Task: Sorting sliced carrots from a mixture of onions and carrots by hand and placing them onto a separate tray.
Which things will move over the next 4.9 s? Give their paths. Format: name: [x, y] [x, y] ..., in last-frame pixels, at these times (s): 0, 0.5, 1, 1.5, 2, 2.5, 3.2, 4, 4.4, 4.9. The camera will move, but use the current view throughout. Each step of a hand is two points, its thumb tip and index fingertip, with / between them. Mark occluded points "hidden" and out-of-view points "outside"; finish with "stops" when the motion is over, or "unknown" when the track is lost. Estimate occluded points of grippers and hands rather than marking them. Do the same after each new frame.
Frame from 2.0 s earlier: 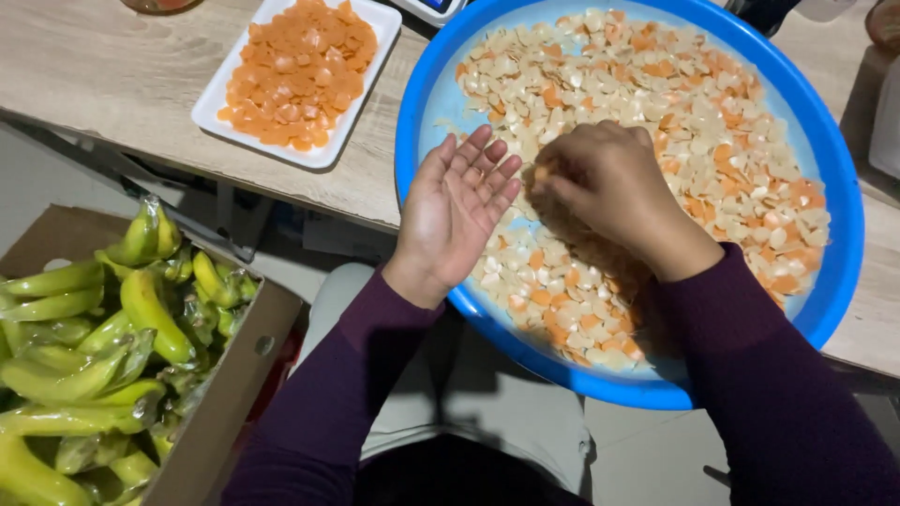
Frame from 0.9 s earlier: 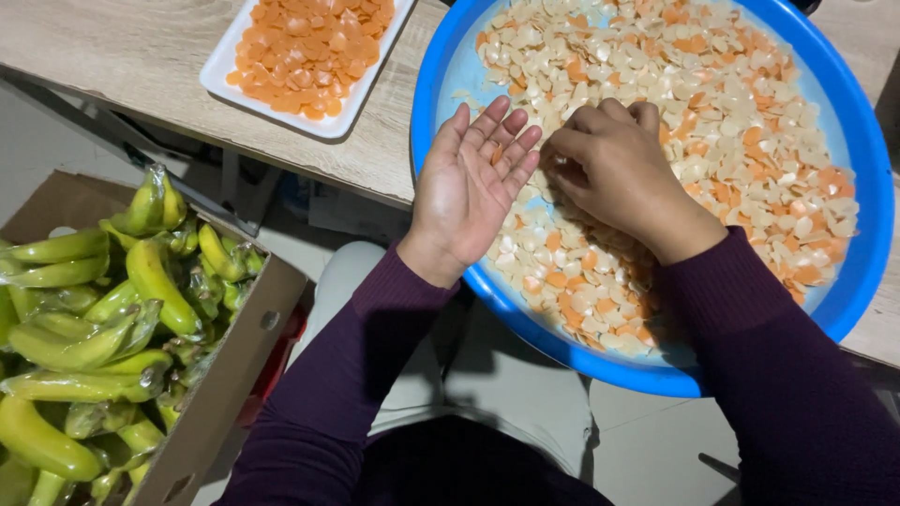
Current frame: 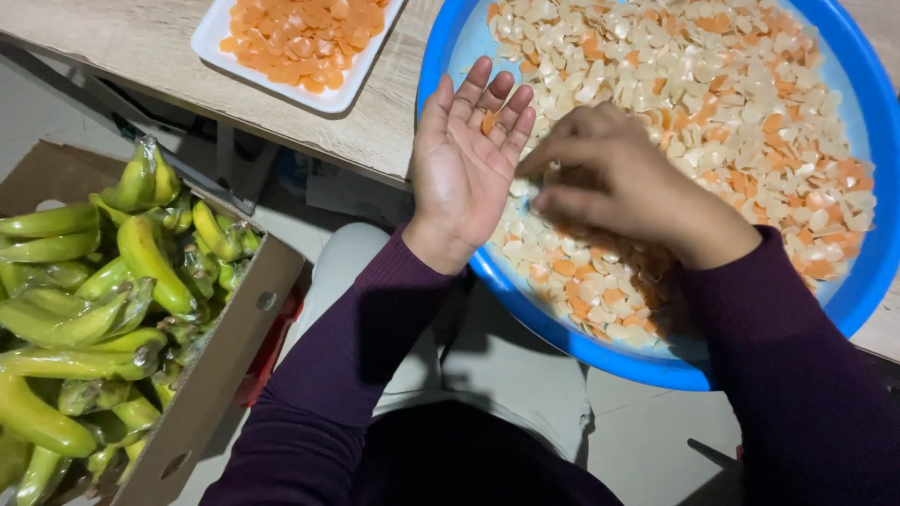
handful of orange carrot slices: [488, 122] [486, 121] [485, 124] [487, 123] [488, 124] [511, 133] [499, 126] [502, 127] [508, 130] [512, 134]
left hand: [445, 82]/[485, 65] [440, 82]/[482, 62] [438, 83]/[481, 63] [441, 86]/[483, 64] [449, 85]/[489, 64] [473, 87]/[517, 76] [455, 87]/[496, 70] [462, 85]/[502, 67] [471, 86]/[513, 72] [476, 87]/[517, 74]
right hand: [539, 210]/[524, 177] [539, 255]/[526, 201] [535, 210]/[524, 182] [540, 200]/[534, 190] [536, 207]/[541, 204] [632, 120]/[662, 83] [617, 114]/[614, 116] [585, 179]/[573, 169] [584, 130]/[584, 133] [535, 134]/[554, 132]

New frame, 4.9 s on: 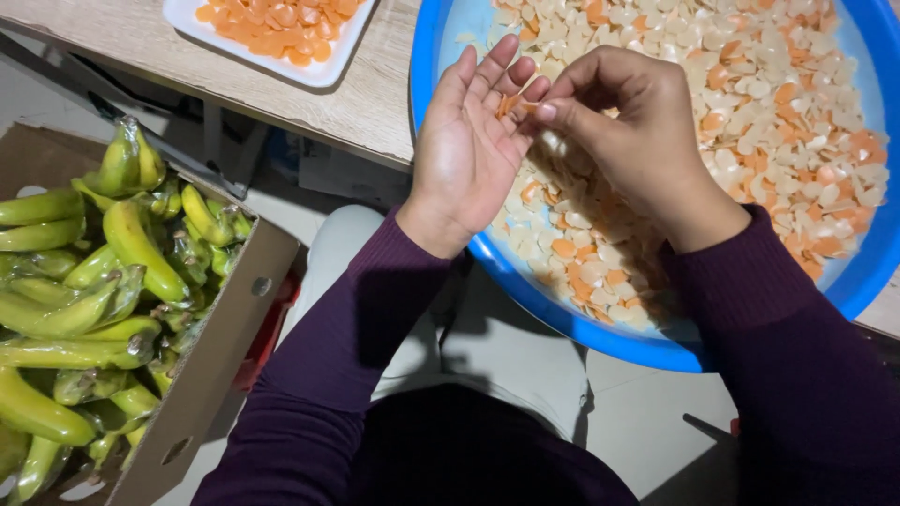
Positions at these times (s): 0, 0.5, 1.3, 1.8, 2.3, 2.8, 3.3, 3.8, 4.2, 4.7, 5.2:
handful of orange carrot slices: [508, 105] [503, 109] [509, 110] [499, 105] [503, 110] [500, 103] [497, 103] [516, 108] [494, 91] stops
left hand: [468, 53]/[512, 39] [456, 51]/[499, 36] [462, 48]/[508, 36] [450, 50]/[493, 34] [456, 51]/[500, 37] [446, 49]/[491, 32] [444, 48]/[490, 30] [454, 47]/[512, 38] [403, 45]/[470, 23] stops
right hand: [532, 104]/[553, 102] [595, 70]/[608, 65] [607, 51]/[606, 56] [557, 100]/[556, 97] [578, 61]/[575, 66] [583, 134]/[582, 123] [553, 185]/[565, 181] [595, 57]/[590, 18] [542, 139]/[536, 127] [543, 122]/[545, 115] [542, 111]/[543, 111]

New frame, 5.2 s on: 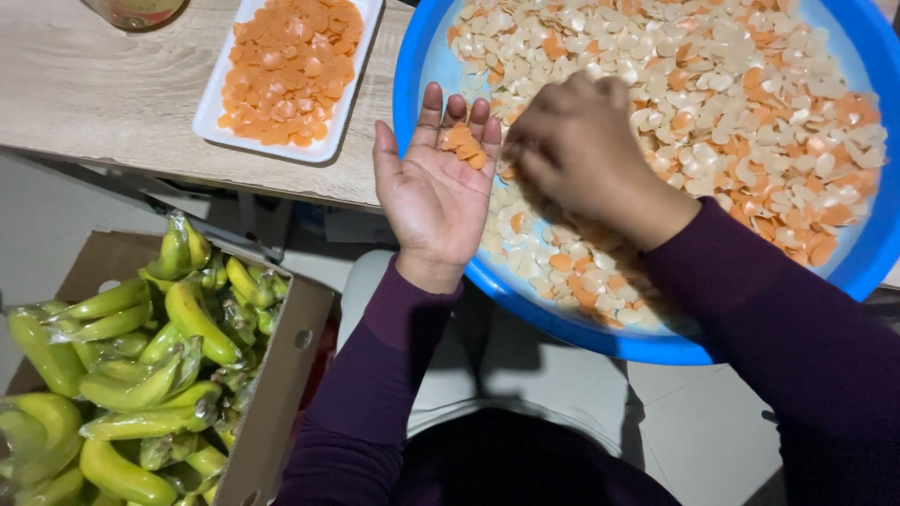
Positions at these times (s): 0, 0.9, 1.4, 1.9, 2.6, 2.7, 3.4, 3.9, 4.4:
left hand: [381, 124]/[433, 93] [402, 117]/[447, 92] stops
right hand: [514, 147]/[517, 146] [544, 143]/[556, 141] [532, 135]/[532, 130] [508, 166]/[521, 157] [530, 91]/[520, 96] [538, 109]/[523, 111] [513, 179]/[532, 161] [538, 112]/[549, 123] [554, 96]/[561, 106]

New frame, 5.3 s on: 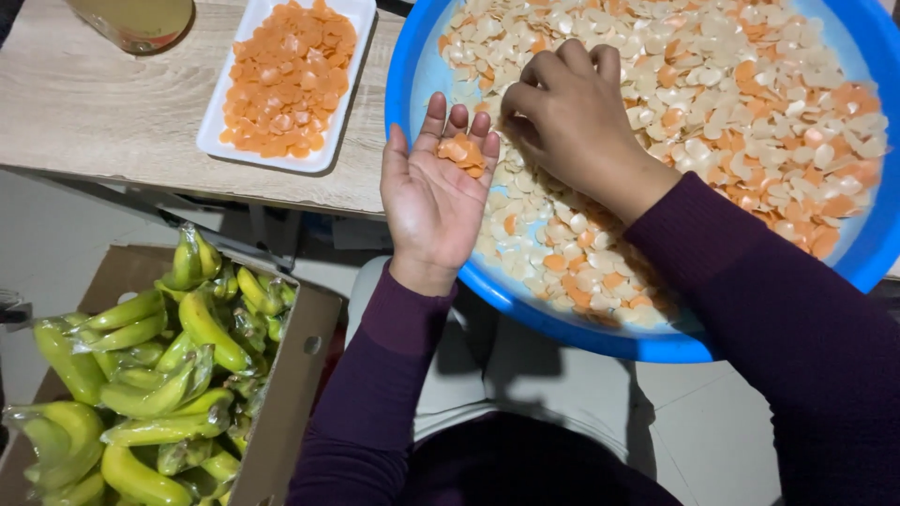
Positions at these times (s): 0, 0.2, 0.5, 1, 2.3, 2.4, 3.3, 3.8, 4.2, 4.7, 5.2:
left hand: [395, 125]/[439, 102] [397, 125]/[440, 103] [399, 124]/[442, 103] [402, 124]/[446, 102] [394, 129]/[437, 102] [395, 130]/[438, 103] [411, 122]/[455, 103] stops
right hand: [505, 120]/[515, 111] [518, 96]/[528, 95] [549, 71]/[551, 79] [547, 78]/[547, 61] [582, 82]/[582, 83] [564, 102]/[562, 89] [555, 125]/[558, 108] [532, 120]/[529, 107] [558, 148]/[554, 133] [544, 111]/[565, 116] [549, 102]/[550, 109]

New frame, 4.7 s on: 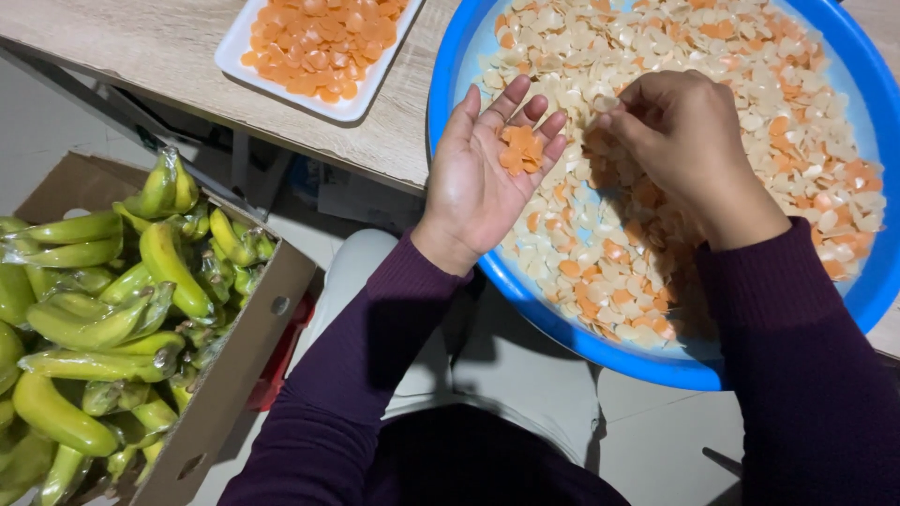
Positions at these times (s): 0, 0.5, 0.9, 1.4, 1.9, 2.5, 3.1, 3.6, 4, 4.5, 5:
right hand: [598, 114]/[618, 124] [608, 106]/[609, 113] [576, 150]/[579, 135] [591, 131]/[592, 116] [597, 157]/[591, 144] [599, 100]/[592, 95] [606, 158]/[620, 155] [596, 134]/[609, 131] [597, 99]/[592, 101] [571, 198]/[571, 189] [590, 187]/[591, 184]

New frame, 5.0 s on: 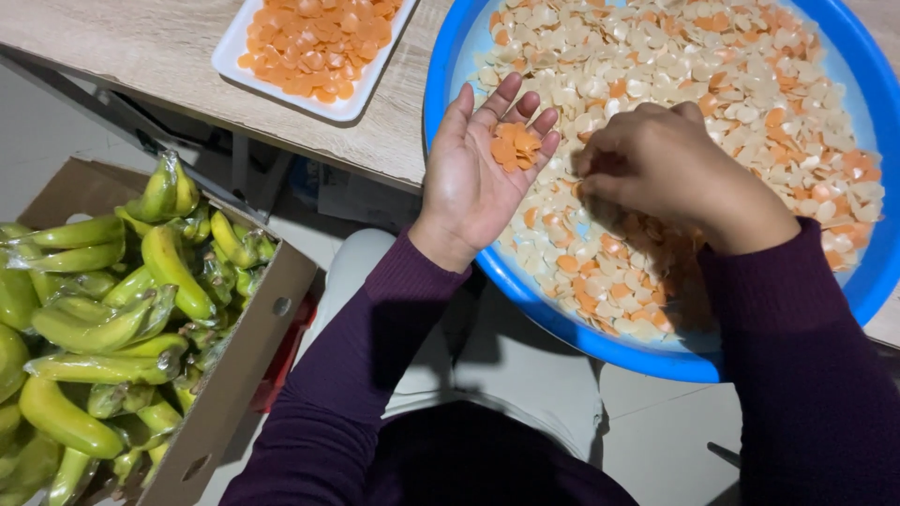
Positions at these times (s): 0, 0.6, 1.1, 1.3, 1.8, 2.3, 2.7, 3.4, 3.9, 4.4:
left hand: [466, 88]/[515, 79] [472, 90]/[520, 81] [467, 88]/[514, 80] [459, 89]/[509, 81] [444, 86]/[498, 75] [465, 85]/[512, 77] stops
right hand: [588, 183]/[589, 180] [588, 117]/[601, 120] [608, 118]/[639, 109] [551, 157]/[554, 136] [652, 106]/[641, 106] [577, 82]/[578, 79] [591, 62]/[582, 55] [588, 59]/[583, 70] [559, 94]/[556, 92] [603, 62]/[595, 65]

